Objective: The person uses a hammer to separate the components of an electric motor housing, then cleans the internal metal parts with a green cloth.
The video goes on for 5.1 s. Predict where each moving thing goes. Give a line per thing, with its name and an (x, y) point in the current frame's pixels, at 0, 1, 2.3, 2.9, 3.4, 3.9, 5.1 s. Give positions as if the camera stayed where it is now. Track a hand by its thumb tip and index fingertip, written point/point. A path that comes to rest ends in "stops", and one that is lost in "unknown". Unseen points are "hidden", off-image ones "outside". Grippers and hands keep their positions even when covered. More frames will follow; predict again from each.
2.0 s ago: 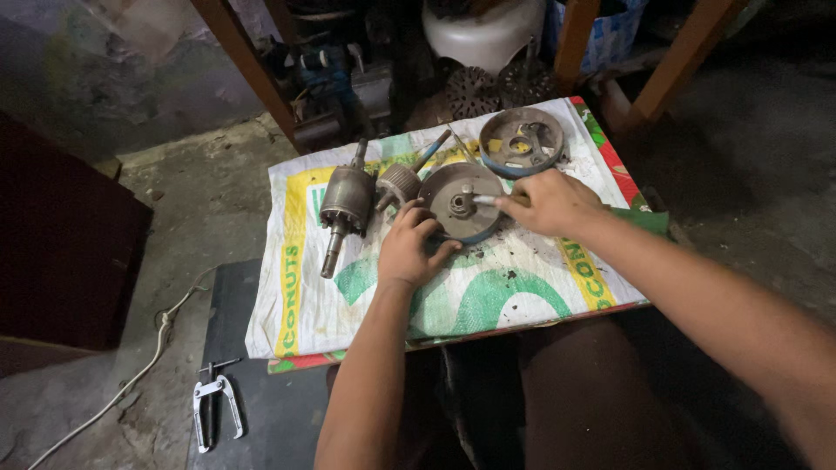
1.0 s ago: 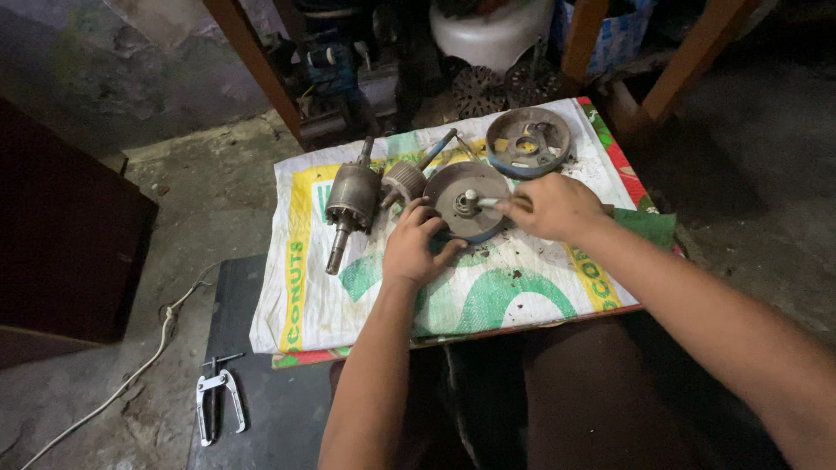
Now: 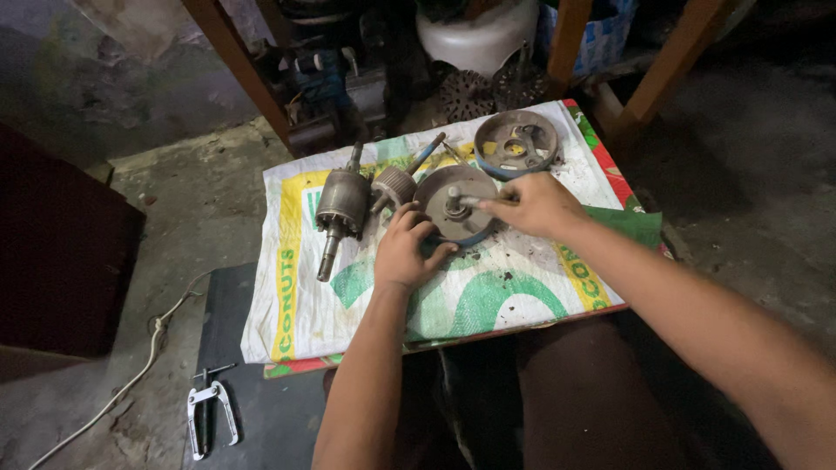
wooden-handled hammer: (483, 202) (482, 197) (499, 204) (498, 197) (504, 201) (498, 202) (520, 180)
left hand: (455, 249)/(435, 233) (458, 248)/(431, 222) (458, 248)/(431, 224) (456, 250)/(430, 219) (456, 247)/(428, 211) (456, 247)/(428, 215) (459, 254)/(431, 234)
right hand: (481, 211)/(502, 212) (482, 202)/(513, 195) (530, 224)/(542, 206) (528, 213)/(536, 201) (549, 212)/(548, 203) (544, 219)/(539, 205) (545, 197)/(559, 182)

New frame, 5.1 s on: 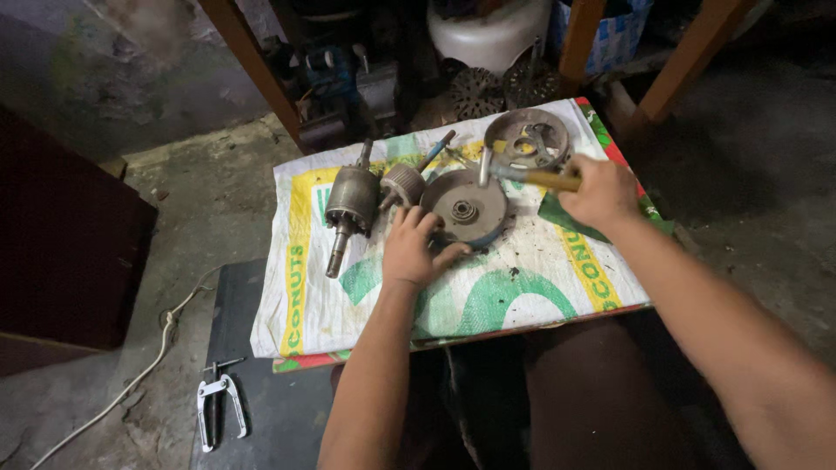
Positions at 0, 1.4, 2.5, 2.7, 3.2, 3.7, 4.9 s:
wooden-handled hammer: (530, 176) (519, 165) (512, 177) (540, 116) (512, 174) (511, 194) (553, 126)
left hand: (467, 250)/(439, 229) (466, 247)/(428, 201) stops
right hand: (555, 193)/(569, 178) (553, 188)/(558, 165) (572, 188)/(556, 166) (558, 165)/(562, 141) (570, 192)/(561, 169) (564, 206)/(563, 187) (567, 177)/(577, 155)

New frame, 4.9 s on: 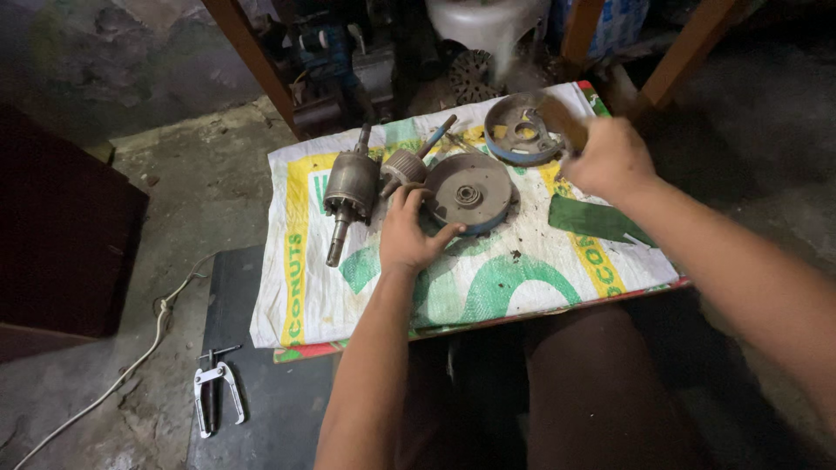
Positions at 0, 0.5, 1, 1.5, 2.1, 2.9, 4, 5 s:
wooden-handled hammer: (555, 111) (550, 107) (532, 177) (516, 169) (506, 166) (535, 115) (535, 122) (545, 129)
left hand: (464, 229)/(431, 195) (464, 230)/(431, 195) (464, 231)/(430, 196) (461, 230)/(430, 197) (460, 230)/(429, 195) (468, 239)/(424, 174) (468, 239)/(427, 180) (469, 236)/(431, 180)
right hand: (569, 164)/(579, 141) (596, 140)/(593, 118) (591, 175)/(588, 156) (574, 179)/(573, 165) (523, 197)/(533, 177) (545, 171)/(557, 161) (553, 175)/(559, 156) (571, 176)/(576, 164)

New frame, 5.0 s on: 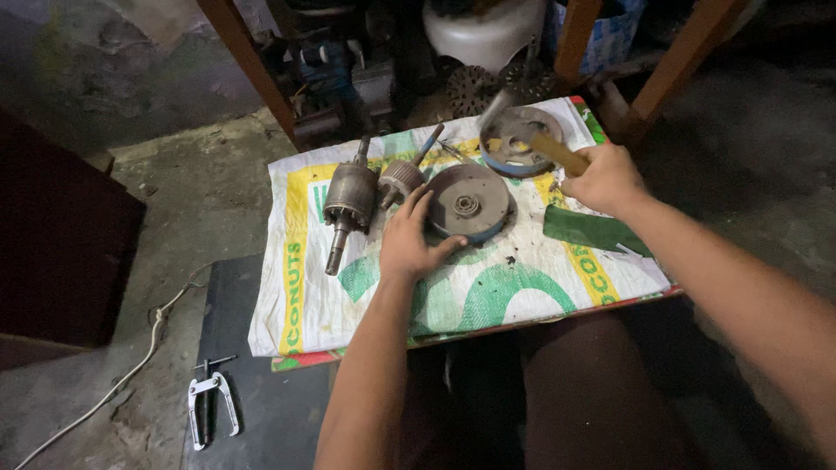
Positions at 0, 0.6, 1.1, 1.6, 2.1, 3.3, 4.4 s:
wooden-handled hammer: (539, 141) (541, 133) (545, 121) (550, 115) (534, 167) (542, 157) (540, 162)
left hand: (466, 244)/(429, 189) (465, 241)/(429, 188) (466, 243)/(431, 189) (466, 242)/(432, 189) (468, 244)/(455, 227) (445, 199)/(429, 197) (491, 258)/(475, 211)
right hand: (565, 186)/(570, 175) (542, 192)/(549, 183) (546, 182)/(555, 177) (548, 179)/(558, 170) (556, 206)/(570, 193) (566, 188)/(570, 196) (566, 190)/(567, 190)

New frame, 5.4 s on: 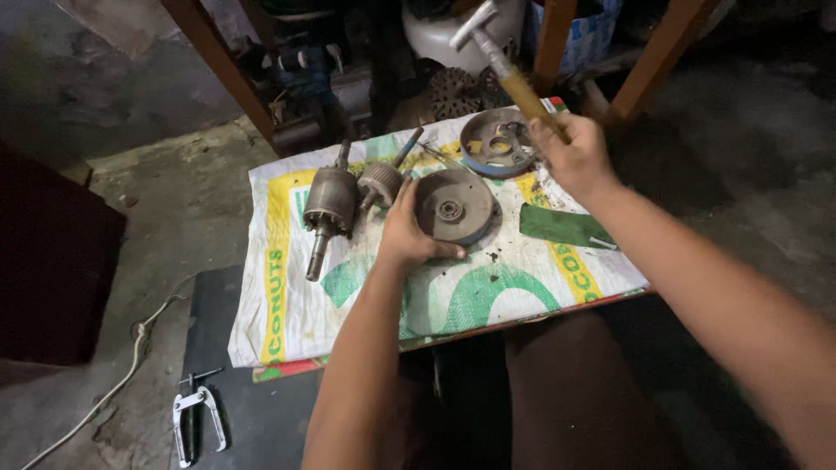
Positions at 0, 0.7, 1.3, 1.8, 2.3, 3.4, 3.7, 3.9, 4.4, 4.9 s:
wooden-handled hammer: (513, 82) (534, 93) (507, 171) (513, 156) (509, 164) (503, 167) (519, 157) (500, 185) (501, 183) (524, 136)
left hand: (461, 256)/(416, 176) (463, 253)/(411, 178) (461, 251)/(408, 177) (462, 252)/(408, 177) (463, 253)/(408, 179) (464, 255)/(412, 185) (463, 254)/(410, 182) (463, 254)/(411, 181) (465, 253)/(412, 182) (434, 212)/(411, 181)
right hand: (533, 123)/(532, 140) (519, 158)/(534, 170) (528, 197)/(543, 195) (523, 193)/(538, 194) (527, 199)/(538, 192) (546, 187)/(555, 175) (535, 191)/(547, 189) (545, 194)/(549, 182) (539, 202)/(550, 187) (541, 159)/(552, 149)

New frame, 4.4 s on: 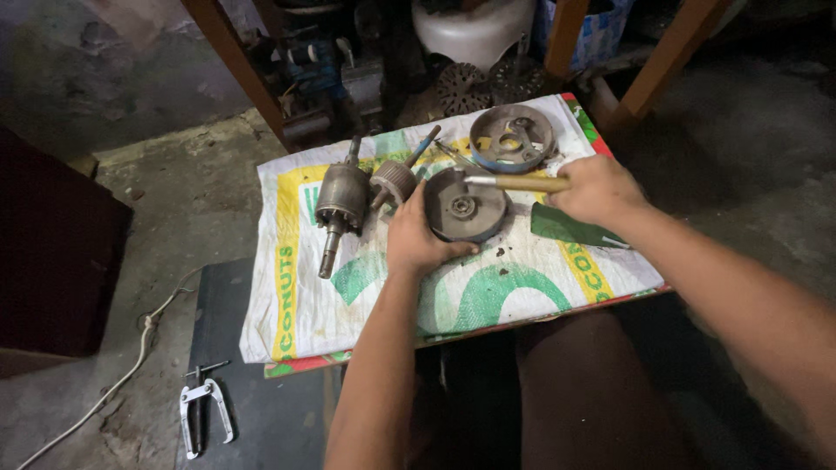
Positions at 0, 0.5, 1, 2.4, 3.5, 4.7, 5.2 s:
wooden-handled hammer: (512, 183) (535, 135) (545, 133) stops
blue-rimmed motor end cover with central bearing: (464, 205) (464, 206) (459, 208) (457, 142) (494, 105) (391, 119) (382, 137)
small ribbed rotor with blue shaft: (393, 181) (393, 181) (393, 181) hidden hidden (401, 195) (437, 208)
left hand: (474, 254)/(420, 181) (443, 211)/(420, 180) (440, 220)/(424, 184) (480, 150)/(444, 108) (505, 148)/(500, 77) (356, 118)/(339, 87) (350, 124)/(338, 87)
right hand: (549, 202)/(560, 187) (551, 158)/(563, 148) (485, 219)/(463, 210) (440, 213)/(432, 194) (462, 167)/(458, 161) (425, 225)/(400, 181) (449, 215)/(417, 174)

